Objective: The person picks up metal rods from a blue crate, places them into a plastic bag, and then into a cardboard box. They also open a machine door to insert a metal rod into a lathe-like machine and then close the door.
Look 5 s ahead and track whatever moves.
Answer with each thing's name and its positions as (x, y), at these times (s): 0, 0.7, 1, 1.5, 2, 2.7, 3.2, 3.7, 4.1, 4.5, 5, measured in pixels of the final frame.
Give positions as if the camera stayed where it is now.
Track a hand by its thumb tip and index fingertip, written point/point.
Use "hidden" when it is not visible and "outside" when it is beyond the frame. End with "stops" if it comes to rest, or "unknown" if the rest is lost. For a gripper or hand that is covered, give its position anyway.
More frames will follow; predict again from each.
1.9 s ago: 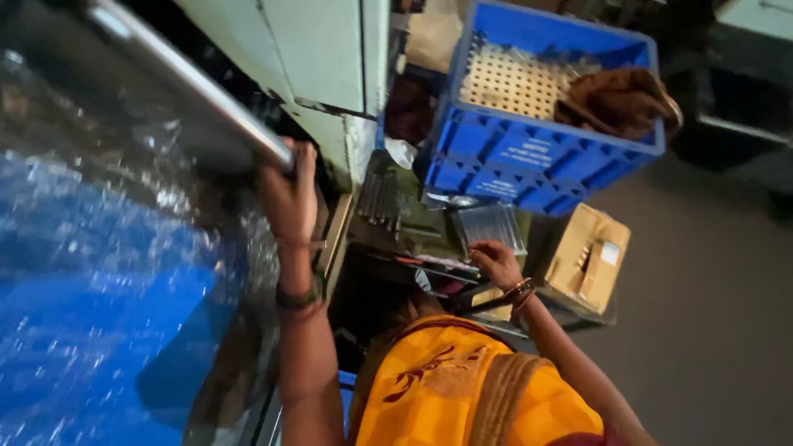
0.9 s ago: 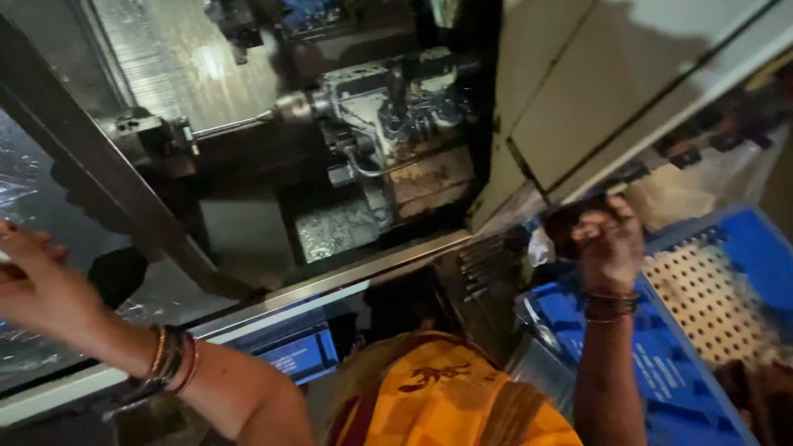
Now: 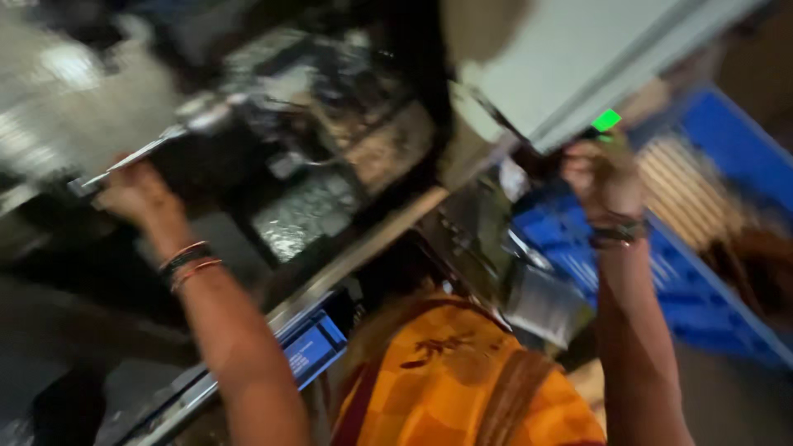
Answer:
sliding machine door with plastic-covered window and steel handle: (62, 353) (62, 353) (62, 353) (62, 353) (62, 353) (62, 353) (62, 353) (62, 353) (62, 353) (62, 353) outside
metal rod: (134, 159) (433, 223) (439, 247) (454, 248) (466, 248) stops
metal rod: hidden hidden hidden (482, 227) (259, 184) (130, 158) (129, 158) (124, 155) (135, 144) stops
small metal rod clamp: (84, 187) (451, 227) (453, 255) (474, 245) (490, 238) stops
small metal rod clamp: hidden hidden hidden (495, 210) (224, 174) (76, 174) (77, 186) (71, 183) (85, 171) stops
left hand: (114, 154)/(113, 159) (452, 231)/(445, 227) (465, 257)/(462, 251) (488, 242)/(489, 229) (279, 185)/(282, 186) (143, 147)/(138, 151) (134, 140)/(139, 139) (134, 136)/(134, 133) (131, 151)/(130, 142) outside outside
right hand: (608, 145)/(600, 129) (466, 249)/(465, 236) (495, 244)/(488, 226) (496, 226)/(511, 197) (577, 121)/(579, 106) (581, 109)/(570, 117) (570, 112)/(564, 117) (594, 110)/(572, 120) (577, 113)/(571, 114) (580, 111)/(579, 119) (469, 219)/(481, 225)

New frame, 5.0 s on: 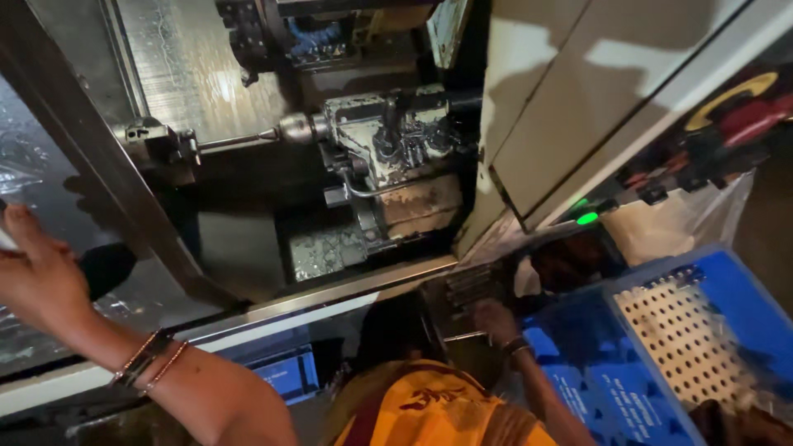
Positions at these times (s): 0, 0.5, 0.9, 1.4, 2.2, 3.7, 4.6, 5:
sliding machine door with plastic-covered window and steel handle: (56, 204) (145, 172) (266, 157) (365, 158) (445, 204) stops
metal rod: (465, 336) (465, 336) (474, 331) (487, 323) (684, 279) (685, 255) hidden hidden
left hand: (25, 217)/(42, 225) (300, 188)/(263, 184) (454, 178)/(427, 154) (487, 192)/(467, 170) (557, 335)/(556, 335) (528, 325)/(531, 324) (520, 328)/(524, 323) (519, 323)/(521, 319)
right hand: (469, 306)/(479, 316) (479, 342)/(475, 336) (485, 353)/(480, 339) (512, 333)/(514, 328) (750, 268)/(759, 262) (721, 263)/(718, 248) (535, 363)/(534, 358) (530, 352)/(530, 345)

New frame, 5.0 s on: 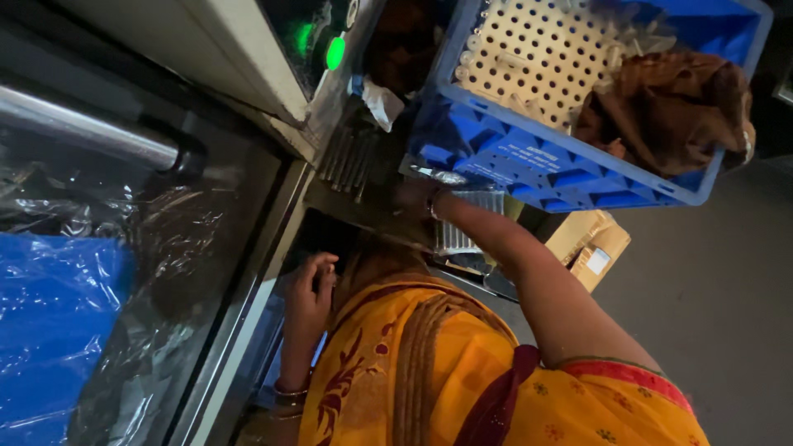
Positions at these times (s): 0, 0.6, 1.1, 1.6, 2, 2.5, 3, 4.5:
metal rod: hidden (366, 178) (356, 243) (377, 261) hidden hidden hidden hidden
left hand: (332, 270)/(334, 259) (329, 268)/(332, 259) (344, 254)/(329, 255) (382, 265)/(363, 265) (281, 263)/(264, 275) (284, 255)/(299, 262) (284, 254)/(297, 261) (284, 300)/(290, 289)
right hand: (400, 216)/(398, 206) (368, 191)/(364, 185) (374, 241)/(360, 229) (387, 264)/(389, 251) (439, 198)/(428, 193) (403, 195)/(404, 195) (388, 193)/(395, 190) (421, 232)/(420, 211)

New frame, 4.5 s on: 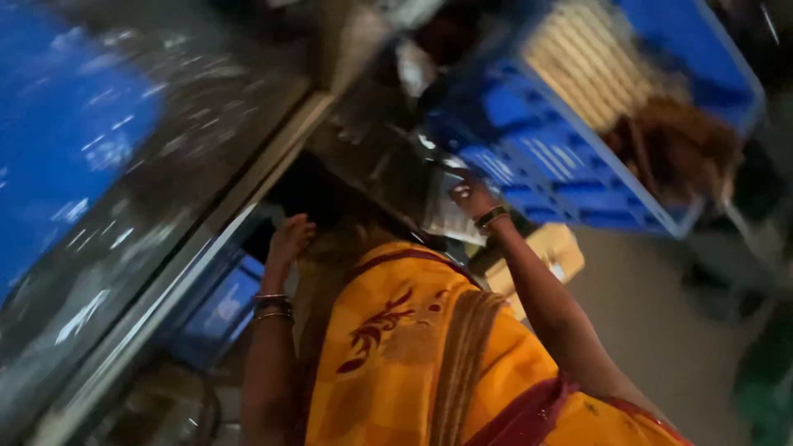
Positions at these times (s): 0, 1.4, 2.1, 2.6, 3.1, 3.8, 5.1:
cardboard box with white label: (541, 263) (546, 214) (544, 246) (493, 211) (492, 198) (511, 204) (568, 346)
left hand: (295, 221)/(302, 213) (410, 210)/(409, 205) (464, 245)/(466, 238) (459, 230)/(452, 196) (455, 217)/(443, 190) (473, 228)/(470, 203) (542, 334)/(528, 348)
right hand: (450, 192)/(453, 172) (527, 242)/(560, 258) (529, 288)/(524, 290) (481, 269)/(502, 268) (493, 247)/(486, 243) (511, 262)/(502, 258) (566, 415)/(554, 400)

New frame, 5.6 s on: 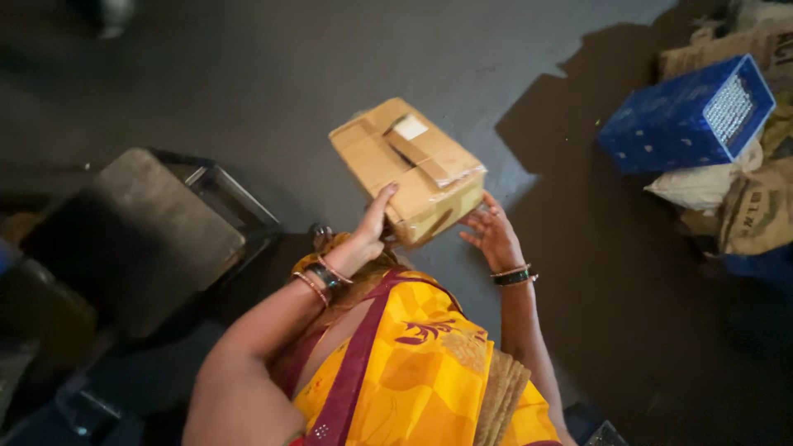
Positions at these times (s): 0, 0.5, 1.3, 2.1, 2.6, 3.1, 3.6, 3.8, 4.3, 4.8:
cardboard box with white label: (408, 168) (321, 148) (348, 6) outside outside outside outside outside hidden hidden
left hand: (393, 190)/(405, 196) (390, 178)/(396, 177) (410, 131)/(369, 99) (494, 131)/(477, 118) (482, 156)/(467, 145) (484, 130)/(468, 122) (456, 232)/(425, 216) (446, 306)/(406, 268) (403, 329)/(366, 319) (376, 333)/(351, 337)
right hand: (495, 213)/(482, 197) (493, 193)/(466, 186) (480, 130)/(462, 130) (468, 63)/(461, 74) outside/(432, 27) (457, 65)/(452, 65) (457, 203)/(442, 202) (434, 240)/(431, 233) (375, 288)/(360, 290) (339, 312)/(329, 319)

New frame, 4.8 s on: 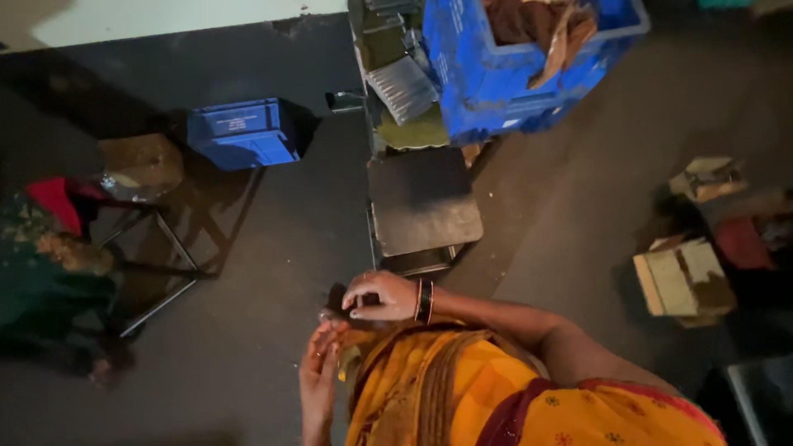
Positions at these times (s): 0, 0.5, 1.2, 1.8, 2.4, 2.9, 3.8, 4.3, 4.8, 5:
clear plastic bag of metal rods: (403, 88) (403, 88) (351, 101) (366, 29) outside outside outside outside (399, 2) (397, 0)
small cutting blade: hidden hidden hidden hidden hidden hidden (396, 114) (404, 100) (398, 108) (394, 106)
left hand: (331, 341)/(326, 319) (293, 305)/(294, 286) (209, 235)/(213, 227) (229, 52)/(236, 47) (307, 30)/(315, 27) (373, 90)/(396, 62) (383, 82)/(402, 62) (393, 92)/(404, 96) (406, 105)/(406, 108) (407, 103)/(409, 106)
right hand: (354, 311)/(347, 303) (349, 272)/(343, 261) (365, 112)/(371, 95) (382, 48)/(399, 33) (398, 35)/(405, 34) (392, 84)/(406, 72) (378, 123)/(393, 101) (395, 106)/(407, 106) (392, 110)/(395, 119) (386, 109)/(389, 119)

